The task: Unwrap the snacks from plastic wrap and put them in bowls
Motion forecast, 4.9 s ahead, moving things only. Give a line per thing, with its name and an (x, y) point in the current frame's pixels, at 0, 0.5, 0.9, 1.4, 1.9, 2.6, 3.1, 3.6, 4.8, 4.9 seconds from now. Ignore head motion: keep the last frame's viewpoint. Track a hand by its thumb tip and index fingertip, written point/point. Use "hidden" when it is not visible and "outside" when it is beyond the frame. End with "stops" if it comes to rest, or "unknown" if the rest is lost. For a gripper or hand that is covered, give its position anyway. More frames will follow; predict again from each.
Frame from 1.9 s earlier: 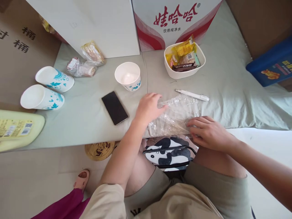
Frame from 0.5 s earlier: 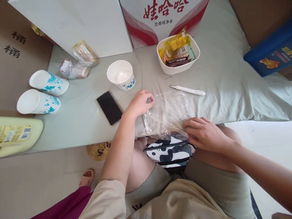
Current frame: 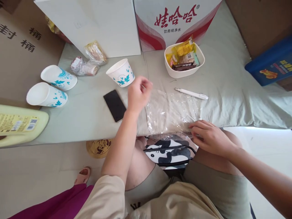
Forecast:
clear plastic wrap sheet: (171, 113) (178, 110) (180, 95) (175, 105) (177, 112) (178, 114) (175, 113) (174, 113) (172, 113) (170, 114)
white paper bowl with blue pattern: (121, 73) (121, 82) stops
left hand: (153, 86)/(152, 85) (156, 110)/(158, 109) (148, 95)/(145, 98) (146, 93)/(145, 97) (150, 103)/(150, 106) (159, 110)/(160, 106) (157, 103)/(154, 99) (145, 103)/(147, 101) (157, 102)/(151, 95) (160, 99)/(159, 99)
right hand: (194, 134)/(194, 138) (204, 124)/(202, 124) (213, 98)/(210, 98) (210, 101)/(204, 104) (208, 103)/(204, 107) (202, 105)/(201, 108) (202, 106)/(201, 108) (202, 106)/(201, 108) (176, 106)/(179, 107) (177, 102)/(182, 103)

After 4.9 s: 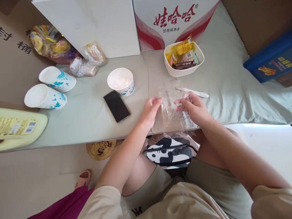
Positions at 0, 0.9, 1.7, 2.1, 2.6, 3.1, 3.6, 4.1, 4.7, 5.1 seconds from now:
clear plastic wrap sheet: (172, 112) (176, 107) (178, 98) (177, 106) (174, 111) (173, 112) (172, 111) (172, 98) (173, 97) (178, 102)
left hand: (162, 97)/(160, 98) (171, 96)/(169, 95) (167, 95)/(166, 96) (164, 97)/(164, 98) (162, 108)/(163, 105) (162, 107)/(163, 102) (166, 103)/(160, 94) (162, 94)/(159, 92) (172, 102)/(168, 94) (168, 97)/(162, 100)
right hand: (179, 100)/(184, 101) (180, 97)/(179, 100) (187, 95)/(191, 96) (193, 91)/(187, 92) (188, 95)/(188, 95) (188, 96)/(190, 93) (180, 101)/(181, 96) (188, 98)/(196, 83) (181, 102)/(181, 104) (195, 97)/(194, 100)

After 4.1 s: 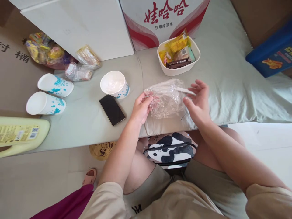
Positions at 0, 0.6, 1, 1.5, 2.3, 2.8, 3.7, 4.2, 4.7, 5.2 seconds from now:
clear plastic wrap sheet: (165, 100) (166, 100) (171, 105) (170, 96) (166, 102) (171, 104) (177, 100) (117, 81) hidden hidden
left hand: (154, 96)/(153, 94) (164, 105)/(161, 96) (161, 100)/(155, 102) (159, 92)/(158, 98) (161, 97)/(155, 97) (155, 98)/(153, 105) (179, 98)/(180, 98) (114, 86)/(113, 82) (91, 67)/(89, 66) (98, 62)/(85, 48)
right hand: (180, 101)/(190, 83) (175, 105)/(174, 106) (187, 100)/(186, 103) (162, 117)/(159, 111) (175, 100)/(176, 98) (188, 93)/(186, 101) (175, 102)/(178, 95) (176, 103)/(175, 104) (175, 102)/(175, 104) (170, 103)/(171, 107)

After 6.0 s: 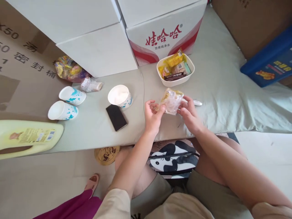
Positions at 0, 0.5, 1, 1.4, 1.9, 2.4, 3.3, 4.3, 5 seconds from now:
clear plastic wrap sheet: (172, 101) (159, 101) (154, 101) (140, 97) (161, 109) (168, 106) (162, 110) (153, 113) (149, 114)
yellow snack packet: (172, 100) (159, 100) (153, 100) (141, 96) (162, 110) (168, 107) (167, 110) (163, 112) (184, 110)
white utility knife: (190, 101) (184, 100) (168, 105) (175, 107) (185, 101) (188, 102) stops
left hand: (165, 104)/(155, 102) (162, 106)/(157, 101) (161, 106)/(153, 102) (146, 99)/(140, 97) (157, 106)/(153, 100) (145, 106)/(143, 105) (149, 104)/(147, 113) (131, 96)/(132, 104) (134, 99)/(132, 105)
right hand: (180, 107)/(179, 97) (182, 102)/(182, 97) (172, 109)/(170, 115) (175, 109)/(173, 111) (187, 102)/(185, 96) (194, 102)/(192, 98) (168, 120)/(164, 108) (175, 117)/(171, 107) (183, 114)/(182, 102)

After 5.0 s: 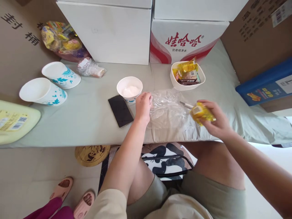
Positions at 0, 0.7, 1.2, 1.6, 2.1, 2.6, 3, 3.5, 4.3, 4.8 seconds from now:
clear plastic wrap sheet: (171, 113) (177, 114) (180, 115) (176, 116) (190, 118) (181, 119) (178, 112) (182, 110) (178, 114) (176, 117)
yellow snack packet: (202, 114) (199, 71) stops
left hand: (151, 94)/(149, 100) (157, 94)/(156, 100) (159, 95)/(158, 100) (159, 96)/(159, 101) (180, 141)/(185, 136) (163, 121)/(162, 121) (157, 118)/(158, 112) (157, 101)/(151, 102) (150, 102)/(149, 104) (152, 107)/(152, 106)
right hand: (198, 118)/(200, 106) (199, 71)/(202, 70) (197, 69)/(200, 73) (190, 133)/(186, 126) (204, 135)/(199, 136) (195, 140)/(199, 122) (198, 121)/(199, 115) (210, 116)/(210, 113) (202, 117)/(208, 109) (198, 121)/(200, 110)

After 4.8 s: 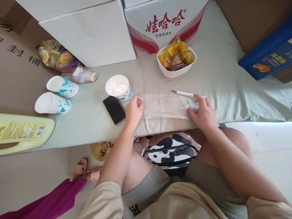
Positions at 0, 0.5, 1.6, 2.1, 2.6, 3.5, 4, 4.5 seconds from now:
clear plastic wrap sheet: (167, 108) (166, 113) (170, 106) (172, 112) (167, 112) (172, 106) (169, 102) (172, 105)
left hand: (142, 101)/(142, 101) (146, 105)/(149, 96) (164, 103)/(165, 102) (163, 107)/(162, 107) (158, 107)/(158, 98) (158, 104)/(160, 101) (156, 103)/(151, 96) (174, 107)/(173, 102)
right hand: (190, 108)/(192, 96) (185, 128)/(178, 112) (175, 108)/(173, 103) (180, 106)/(184, 110) (174, 104)/(180, 91) (181, 102)/(180, 102) (179, 102)/(184, 97) (173, 105)/(176, 105)

